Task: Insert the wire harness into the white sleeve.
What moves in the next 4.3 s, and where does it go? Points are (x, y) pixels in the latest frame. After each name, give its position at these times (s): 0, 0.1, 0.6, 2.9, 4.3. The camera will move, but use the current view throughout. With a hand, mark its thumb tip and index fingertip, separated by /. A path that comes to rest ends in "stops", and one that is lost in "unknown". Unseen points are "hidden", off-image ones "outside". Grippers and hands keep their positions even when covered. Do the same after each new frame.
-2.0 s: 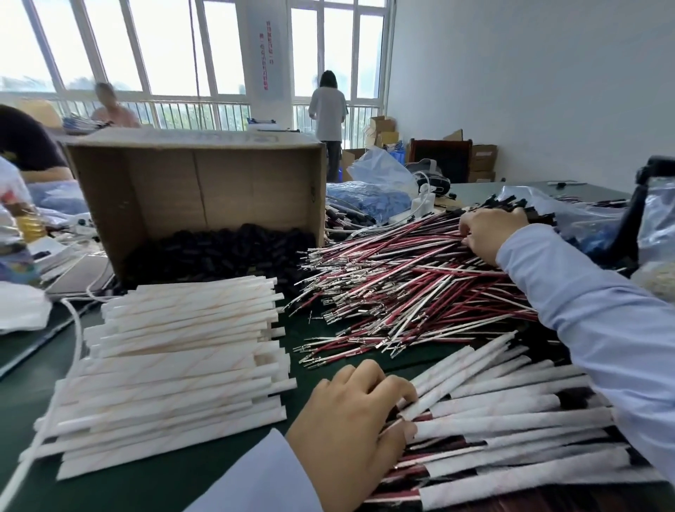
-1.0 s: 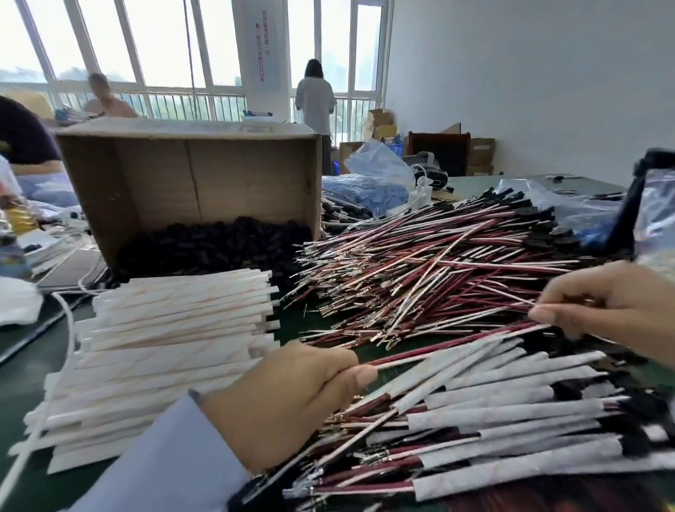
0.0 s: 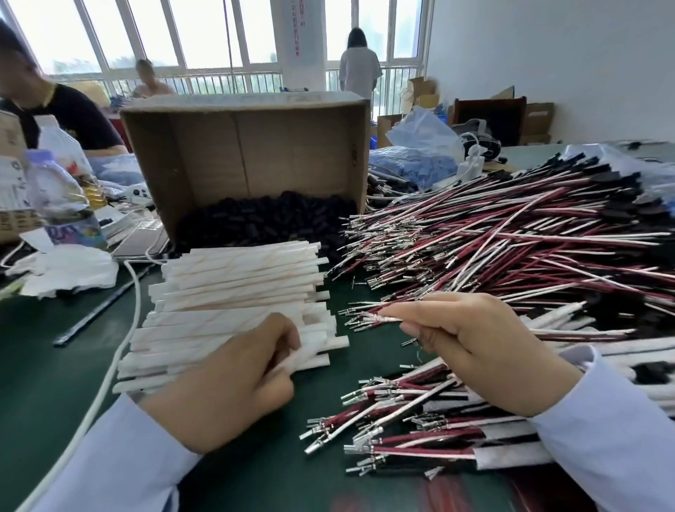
white sleeve tube: (258, 385) (265, 359) (298, 358) hidden hidden
red, white and black wire harness: hidden hidden hidden (600, 235) (470, 169)
left hand: (293, 368)/(299, 355) (300, 334)/(318, 330) (371, 325)/(370, 338) (454, 393)/(455, 346) (433, 348)/(433, 308)
right hand: (405, 322)/(378, 309) (405, 316)/(383, 311) (416, 310)/(395, 304) (601, 258)/(594, 253) (506, 168)/(511, 179)

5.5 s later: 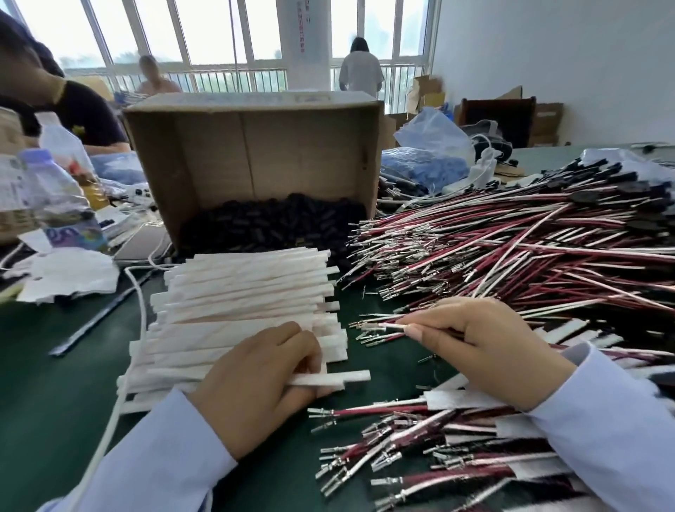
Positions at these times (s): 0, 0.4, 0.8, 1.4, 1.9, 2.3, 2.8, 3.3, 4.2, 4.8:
red, white and black wire harness: (496, 336) (494, 334) (502, 337) (490, 341) (490, 361) (434, 351) (442, 328) (403, 360) hidden hidden
white sleeve tube: (264, 380) (270, 357) (281, 363) (280, 359) (284, 386) (277, 368) (279, 364) (379, 368) hidden hidden
red, white and black wire harness: hidden hidden hidden hidden hidden hidden hidden hidden (506, 205) (562, 310)
left hand: (339, 383)/(322, 372) (347, 334)/(346, 341) (363, 330)/(352, 347) (360, 323)/(350, 338) (387, 366)/(356, 388) (387, 358)/(355, 363) (433, 334)/(384, 354) (616, 354)/(484, 337) (505, 423)/(503, 357) (479, 313)/(429, 332)
right hand: (405, 326)/(386, 321) (410, 329)/(401, 318) (423, 335)/(404, 317) (416, 337)/(398, 332) (400, 354)/(385, 362) (445, 351)/(444, 373) (484, 337)/(484, 348) (529, 330)/(512, 346) (546, 198)/(534, 183) (631, 328)/(654, 350)

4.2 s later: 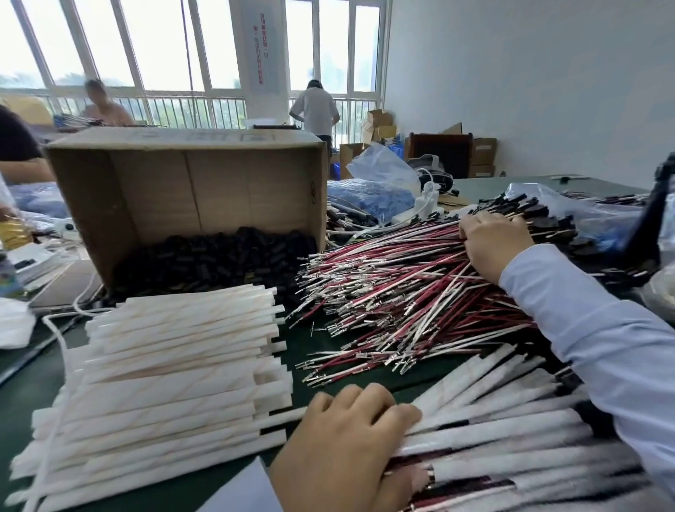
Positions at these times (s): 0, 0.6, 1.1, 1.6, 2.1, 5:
red, white and black wire harness: (443, 238) (478, 347) (468, 353) (463, 374) (461, 373) (467, 392)
white sleeve tube: hidden hidden hidden hidden (195, 408) (492, 397)
left hand: (440, 464)/(438, 393) (402, 360)/(362, 378) (300, 393)/(299, 376) outside/(202, 450) (257, 427)/(251, 398) (220, 454)/(216, 471)
right hand: (476, 231)/(465, 217) (539, 362)/(559, 382) (371, 347)/(354, 355) (366, 377)/(342, 364) (349, 376)/(325, 365) (416, 395)/(429, 405)

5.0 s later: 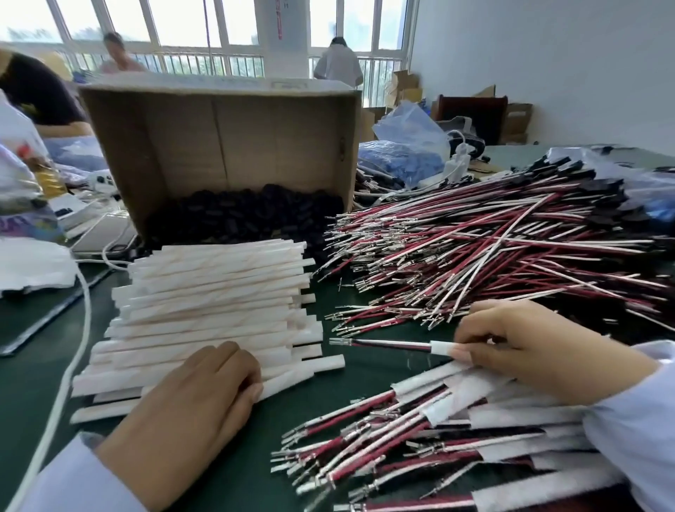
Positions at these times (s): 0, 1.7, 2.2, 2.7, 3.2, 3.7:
red, white and black wire harness: (490, 354) (542, 377) (542, 377) hidden hidden hidden
white sleeve tube: (517, 359) (571, 387) (571, 387) hidden hidden hidden
white sleeve tube: (227, 403) hidden hidden (390, 353) (330, 324) (300, 330)
red, white and black wire harness: hidden (506, 226) (522, 271) (559, 372) (508, 320) (504, 315)
right hand: (448, 346)/(460, 357) (509, 236)/(540, 233) unknown

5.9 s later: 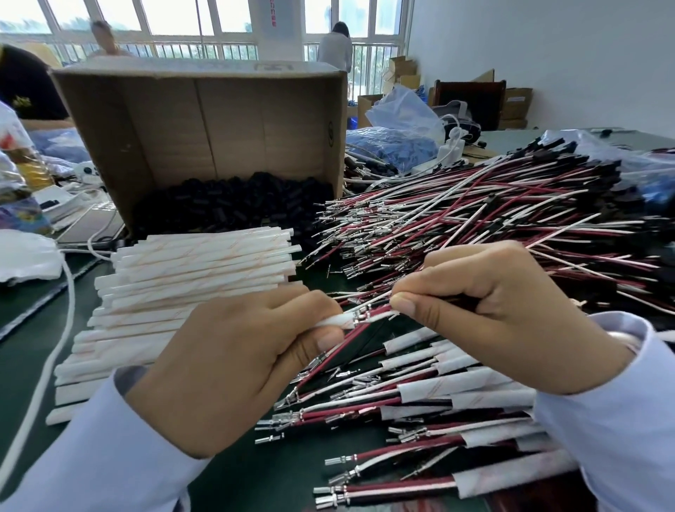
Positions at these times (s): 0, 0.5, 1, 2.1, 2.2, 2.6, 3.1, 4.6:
white sleeve tube: (253, 348) (257, 358) (261, 370) (509, 309) (542, 319) (551, 318) hidden hidden
red, white and black wire harness: (475, 296) (396, 312) (291, 359) (480, 319) (506, 328) (516, 319) hidden hidden
red, white and black wire harness: hidden hidden hidden hidden hidden hidden (440, 263) (444, 305)
right hand: (394, 296)/(388, 309) (431, 325)/(424, 341) (447, 349)/(438, 332) (646, 255)/(614, 254) outside/(653, 275) outside/(665, 281) (446, 252)/(425, 241) (359, 296)/(342, 284)

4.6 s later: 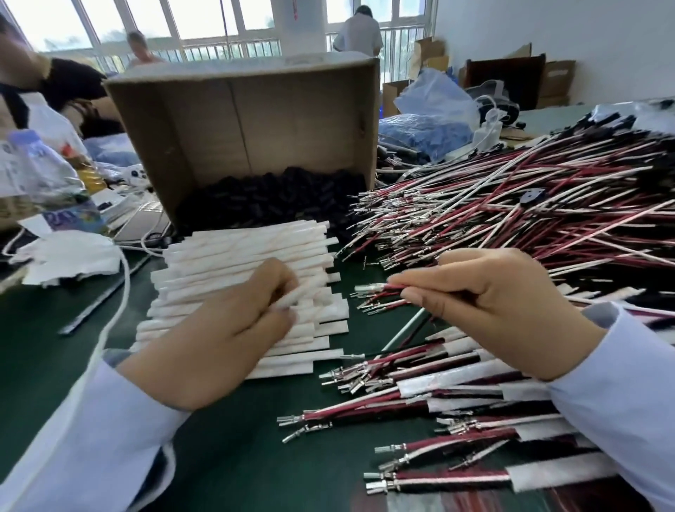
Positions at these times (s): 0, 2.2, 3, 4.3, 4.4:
red, white and black wire harness: (464, 264) (464, 264) (464, 264) (495, 307) (506, 298)

